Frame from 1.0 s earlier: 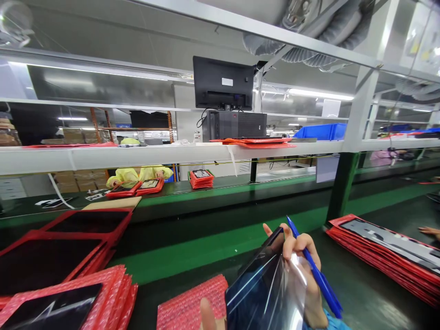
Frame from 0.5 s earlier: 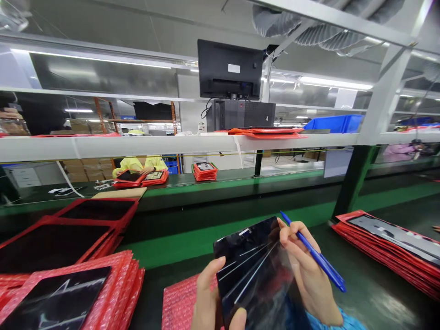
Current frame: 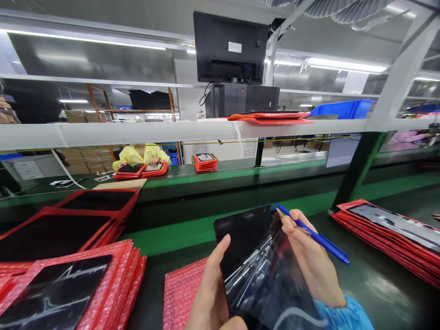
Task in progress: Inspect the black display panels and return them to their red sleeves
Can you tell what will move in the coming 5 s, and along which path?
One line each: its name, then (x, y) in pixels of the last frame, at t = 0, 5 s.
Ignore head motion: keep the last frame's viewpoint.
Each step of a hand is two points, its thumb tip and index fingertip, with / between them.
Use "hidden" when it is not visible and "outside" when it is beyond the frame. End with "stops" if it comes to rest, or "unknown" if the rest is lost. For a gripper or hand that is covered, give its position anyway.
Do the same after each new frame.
blue pen: (313, 236) outside
black display panel: (265, 270) (37, 314)
black display panel: (397, 225) outside
left hand: (236, 302)/(232, 239) outside
right hand: (285, 222)/(296, 222) outside

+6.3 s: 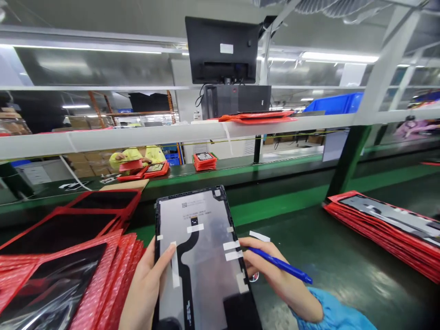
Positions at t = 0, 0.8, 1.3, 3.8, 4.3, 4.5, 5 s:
blue pen: (280, 265) (262, 242) (269, 249) (234, 275) (270, 279) (270, 276) (264, 270)
black display panel: (201, 261) (197, 240) (200, 243) (188, 230) (183, 241) (182, 240) (178, 242)
left hand: (175, 240)/(170, 227) (175, 223)/(169, 210) (179, 225)/(171, 210) (138, 220)/(144, 211) unknown
right hand: (245, 250)/(234, 244) (227, 234)/(226, 229) (232, 234)/(234, 239) (208, 287)/(204, 236) (229, 269)/(223, 253) (232, 257)/(218, 264) (223, 262)/(223, 273)

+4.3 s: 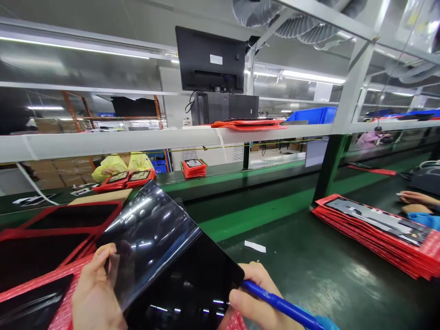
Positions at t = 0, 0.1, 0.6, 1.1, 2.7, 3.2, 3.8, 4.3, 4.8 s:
blue pen: (282, 305) (282, 301) (270, 291) (257, 306) hidden (279, 253) (271, 240) (283, 242) (271, 234)
black display panel: (175, 266) (175, 266) (168, 267) (182, 267) hidden (223, 273) (217, 279) (214, 288) (217, 297)
right hand: (234, 299)/(224, 276) (237, 283)/(220, 291) (224, 286)/(223, 299) (211, 315)/(208, 268) unknown

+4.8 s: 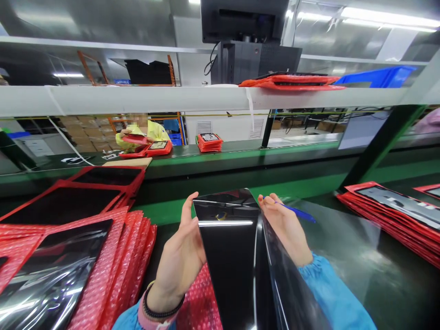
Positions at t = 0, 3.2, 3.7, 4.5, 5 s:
blue pen: (298, 213) hidden (256, 290) (266, 301) (265, 290)
black display panel: (237, 259) (28, 317) (37, 323) (47, 310) (47, 310)
black display panel: (402, 207) hidden (214, 288) (215, 298) (219, 298)
red bubble-wrap sleeve: (199, 303) (97, 296) (101, 307) (107, 298) (107, 298)
red bubble-wrap sleeve: (361, 187) hidden (245, 269) stops
left hand: (198, 213)/(193, 193) (37, 268)/(47, 252) (57, 263)/(49, 241) (183, 314)/(181, 294) (196, 293)/(195, 280)

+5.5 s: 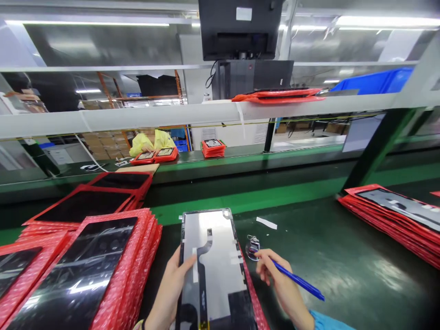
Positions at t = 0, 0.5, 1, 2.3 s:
blue pen: (296, 278) (298, 260) (290, 237) (245, 260)
black display panel: (212, 270) (217, 242) (213, 225) (207, 231)
left hand: (198, 252)/(196, 240) (196, 220)/(190, 205) (194, 208)/(191, 197) (192, 208)/(195, 201)
right hand: (259, 251)/(252, 258) (254, 239)/(248, 237) (249, 221)/(245, 215) (226, 266)/(223, 268)

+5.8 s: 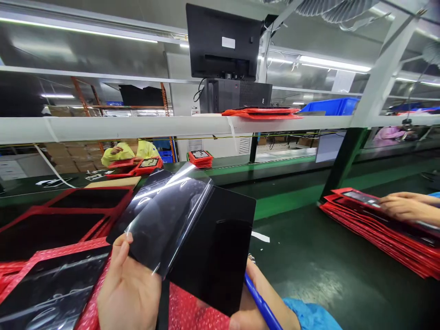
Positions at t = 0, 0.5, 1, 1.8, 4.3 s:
blue pen: (261, 303) (295, 302) (312, 298) (270, 288) (290, 246)
black display panel: (192, 238) (192, 251) (190, 253) (201, 256) (237, 262)
right hand: outside/(214, 253) (246, 298)/(235, 255) (258, 280)/(244, 283) (231, 305)/(227, 251) (263, 233)/(265, 226)

